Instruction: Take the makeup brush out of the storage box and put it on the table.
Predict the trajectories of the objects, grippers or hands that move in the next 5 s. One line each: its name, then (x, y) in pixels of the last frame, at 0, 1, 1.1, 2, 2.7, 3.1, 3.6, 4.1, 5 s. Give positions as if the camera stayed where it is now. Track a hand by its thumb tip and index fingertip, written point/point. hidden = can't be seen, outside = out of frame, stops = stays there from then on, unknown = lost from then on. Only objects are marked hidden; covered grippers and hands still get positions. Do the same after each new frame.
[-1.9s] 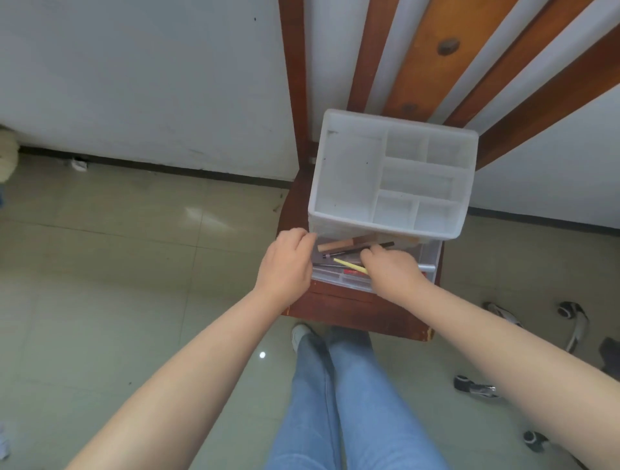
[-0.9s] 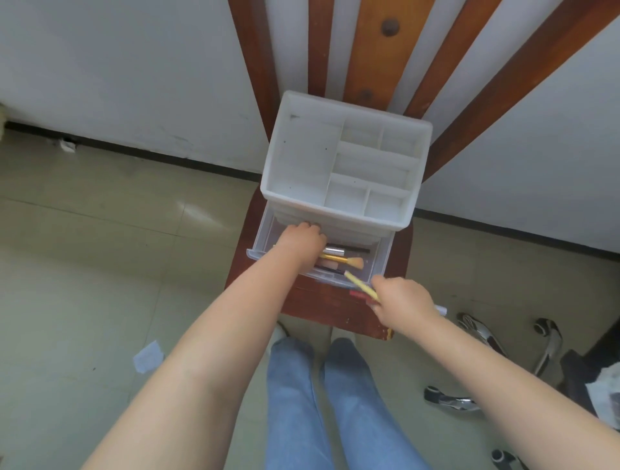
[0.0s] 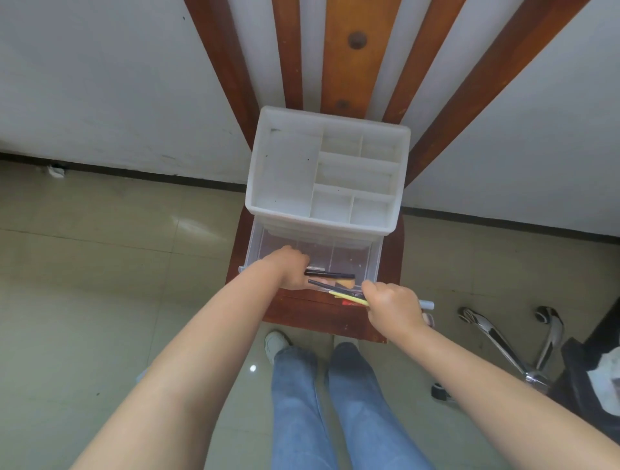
bunch of yellow, red and silver makeup brushes: (373, 299) (347, 317) (340, 308) (155, 379) outside hidden hidden hidden hidden
bunch of black, pink and orange makeup brushes: (310, 275) (256, 260) (242, 260) (112, 437) outside hidden hidden hidden hidden
left hand: (313, 278)/(298, 267) (245, 276)/(239, 272) (235, 276)/(227, 278) (101, 459)/(100, 460) outside unknown
right hand: (382, 331)/(374, 311) (340, 315)/(342, 305) (335, 309)/(333, 299) (172, 362)/(172, 353) outside unknown

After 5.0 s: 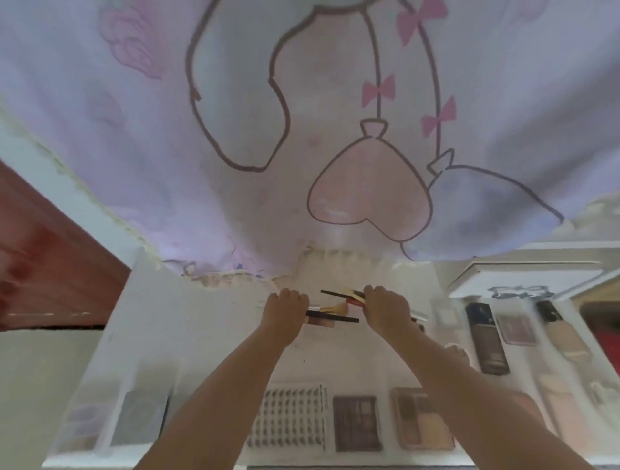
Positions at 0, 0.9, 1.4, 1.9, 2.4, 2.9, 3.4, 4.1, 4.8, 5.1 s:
bunch of yellow, red and silver makeup brushes: (368, 303) (348, 347) hidden hidden hidden hidden hidden hidden hidden hidden
left hand: (293, 306)/(299, 294) outside unknown
right hand: (366, 298)/(368, 291) outside unknown

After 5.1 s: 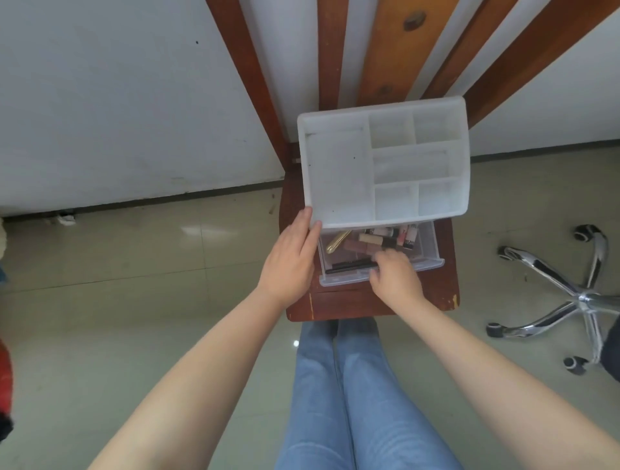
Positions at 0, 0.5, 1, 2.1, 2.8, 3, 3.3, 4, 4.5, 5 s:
clear plastic bottom drawer: (378, 254) (378, 254) (378, 254) (378, 254) (378, 254) (378, 254) (378, 254) (378, 254) (380, 255) (371, 242)
bunch of cosmetics with pink tube and black pencil: (370, 244) (352, 253) (351, 254) (432, 278) (432, 278) (432, 277) (432, 277) (426, 277) (403, 282) (363, 244)
bunch of cosmetics with gold tube and black pencil: (337, 242) (337, 242) (337, 242) (337, 242) (415, 244) (416, 245) (393, 249) (351, 249) (344, 282) (279, 338)
left hand: (302, 253)/(313, 220) (304, 249)/(312, 217) (305, 254)/(312, 218) (356, 253)/(366, 233) (384, 244)/(407, 228) (391, 241)/(413, 228) (379, 244)/(389, 232) (350, 242)/(353, 229) (338, 268)/(345, 256) (277, 329)/(273, 318)
right hand: (373, 267)/(372, 259) (371, 251)/(359, 231) (370, 242)/(358, 235) (416, 278)/(431, 270) (415, 276)/(430, 268) (416, 276)/(431, 270) (414, 276)/(430, 269) (410, 278)/(424, 271) (387, 286)/(396, 276) (357, 257)/(362, 256)

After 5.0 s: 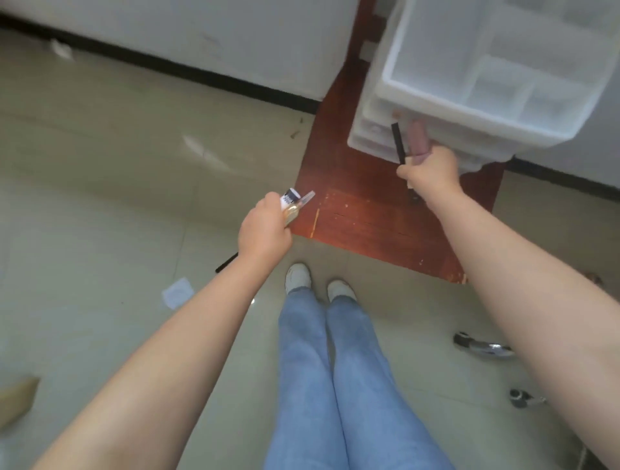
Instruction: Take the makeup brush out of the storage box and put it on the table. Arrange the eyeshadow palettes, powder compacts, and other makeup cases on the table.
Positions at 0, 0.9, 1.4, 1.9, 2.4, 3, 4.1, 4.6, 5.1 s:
bunch of cosmetics with pink tube and black pencil: (412, 155) outside outside hidden hidden outside outside stops
bunch of cosmetics with gold tube and black pencil: (283, 213) outside outside hidden hidden outside outside outside outside
left hand: (275, 221)/(273, 208) outside outside unknown
right hand: (397, 171)/(407, 166) outside outside unknown

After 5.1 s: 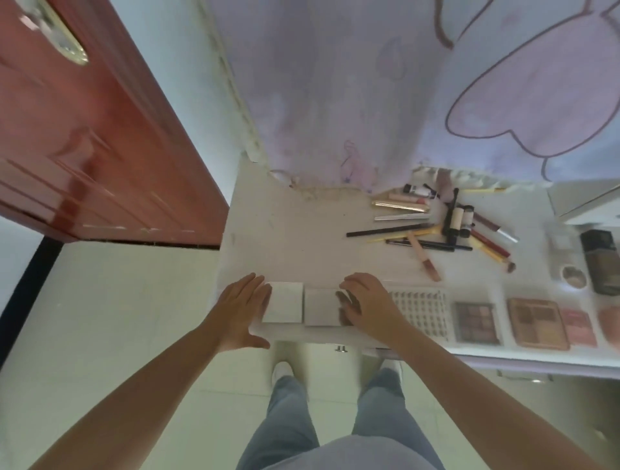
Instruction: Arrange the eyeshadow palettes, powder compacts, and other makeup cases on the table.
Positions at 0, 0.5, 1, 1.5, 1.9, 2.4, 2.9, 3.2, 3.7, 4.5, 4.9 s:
small clear-lidded eyeshadow palette: (236, 304) (233, 307) (256, 307) (255, 305) (241, 299) (226, 292) (221, 302) (219, 304) (229, 299) (197, 318) hidden
square silver mirrored compact: (283, 302) (283, 302) (283, 302) (283, 302) (283, 302) (283, 302) (283, 302) (283, 302) (283, 302) (261, 243) (217, 41)
left hand: (260, 373)/(253, 303) (228, 326)/(237, 277) (247, 326)/(253, 271) (239, 329)/(249, 279) (224, 322)/(243, 283) (212, 313)/(228, 278) (211, 322)/(221, 278) (216, 322)/(222, 296) (221, 311)/(220, 283) (239, 265)/(250, 223) (166, 77)/(195, 6)
right hand: (343, 309)/(340, 301) (268, 350)/(272, 321) (264, 323)/(273, 288) (265, 322)/(271, 285) (243, 319)/(254, 296) (231, 316)/(239, 287) (239, 262)/(239, 272) (241, 245)/(247, 266) (256, 259)/(265, 260) (259, 271)/(254, 239) (216, 98)/(199, 18)

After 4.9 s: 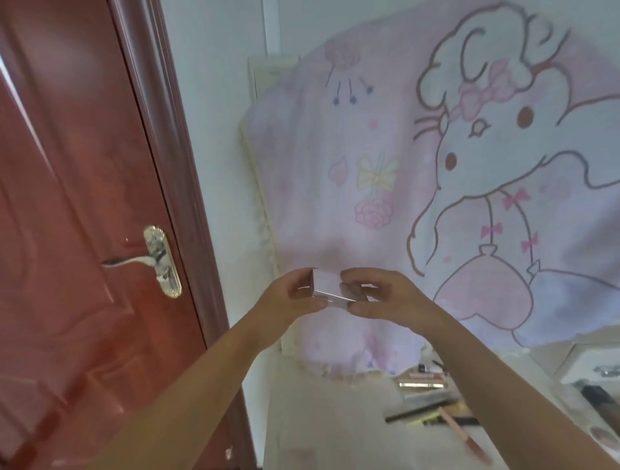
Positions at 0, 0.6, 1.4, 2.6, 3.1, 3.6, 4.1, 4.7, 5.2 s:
square silver mirrored compact: (336, 288) (342, 240) (325, 224) (310, 208) (318, 229) (320, 225) (314, 239) (328, 240) (323, 267)
left hand: (330, 309)/(335, 278) (322, 235)/(326, 233) (315, 241)/(319, 203) (298, 212)/(302, 197) (318, 242)/(306, 215) (305, 229)/(303, 216) (285, 233)/(313, 231) (321, 253)/(311, 232) (309, 260)/(315, 253)
right hand: (344, 314)/(340, 284) (350, 214)/(346, 215) (338, 208)/(341, 213) (327, 207)/(318, 205) (320, 243)/(315, 235) (352, 241)/(336, 223) (330, 250)/(318, 230) (336, 246)/(338, 240) (338, 262)/(331, 239)

